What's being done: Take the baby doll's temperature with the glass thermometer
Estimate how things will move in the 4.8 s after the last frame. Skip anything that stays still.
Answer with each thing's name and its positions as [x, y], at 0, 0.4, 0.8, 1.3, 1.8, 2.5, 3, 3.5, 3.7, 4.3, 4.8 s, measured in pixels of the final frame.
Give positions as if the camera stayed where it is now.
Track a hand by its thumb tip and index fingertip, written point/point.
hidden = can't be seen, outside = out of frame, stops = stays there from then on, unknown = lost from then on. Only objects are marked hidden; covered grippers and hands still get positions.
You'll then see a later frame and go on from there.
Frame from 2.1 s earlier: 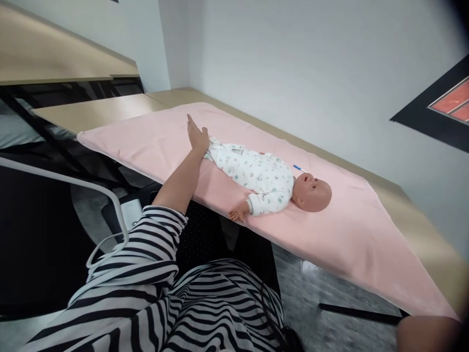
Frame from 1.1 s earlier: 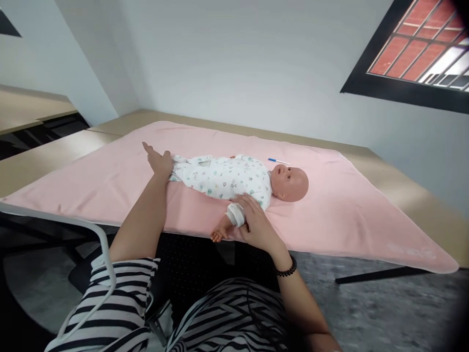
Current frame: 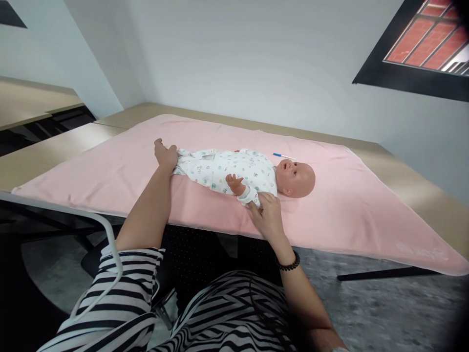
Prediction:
left hand: [175, 149]/[162, 139] [174, 150]/[167, 143] stops
right hand: [249, 201]/[253, 207] [247, 204]/[253, 195] [249, 203]/[249, 203] [243, 211]/[242, 190] [244, 211]/[241, 198] [230, 203]/[225, 193] [234, 198]/[237, 187] [241, 200]/[239, 186] [241, 202]/[238, 194] [240, 202]/[239, 194] [247, 195]/[249, 194]

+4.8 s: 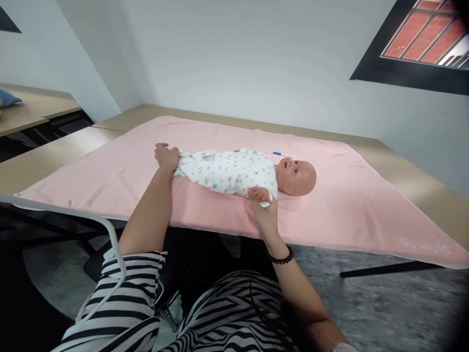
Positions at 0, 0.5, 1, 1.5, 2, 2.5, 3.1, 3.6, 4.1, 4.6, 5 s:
right hand: [249, 195]/[251, 193] [271, 186]/[279, 197] [295, 175]/[279, 175] [298, 178]/[277, 180] [288, 176]/[275, 173] [282, 177]/[273, 179] [276, 180]/[272, 183] [274, 185]/[269, 181] [278, 181]/[271, 176] stops

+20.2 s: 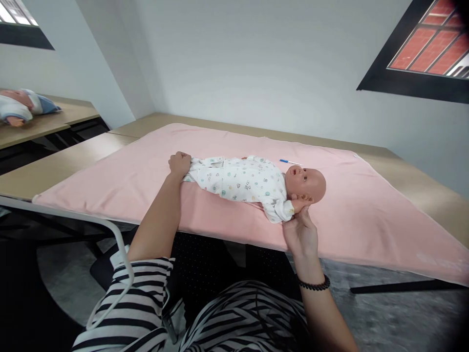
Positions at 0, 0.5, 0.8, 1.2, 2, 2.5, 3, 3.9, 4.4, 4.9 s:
right hand: [305, 204]/[300, 195] [305, 202]/[298, 194] [303, 204]/[298, 195] [291, 212]/[298, 199] [274, 215]/[292, 199] [280, 215]/[302, 202] [279, 216]/[301, 211] [274, 221]/[293, 218] [272, 221]/[290, 216] [273, 223]/[287, 221]

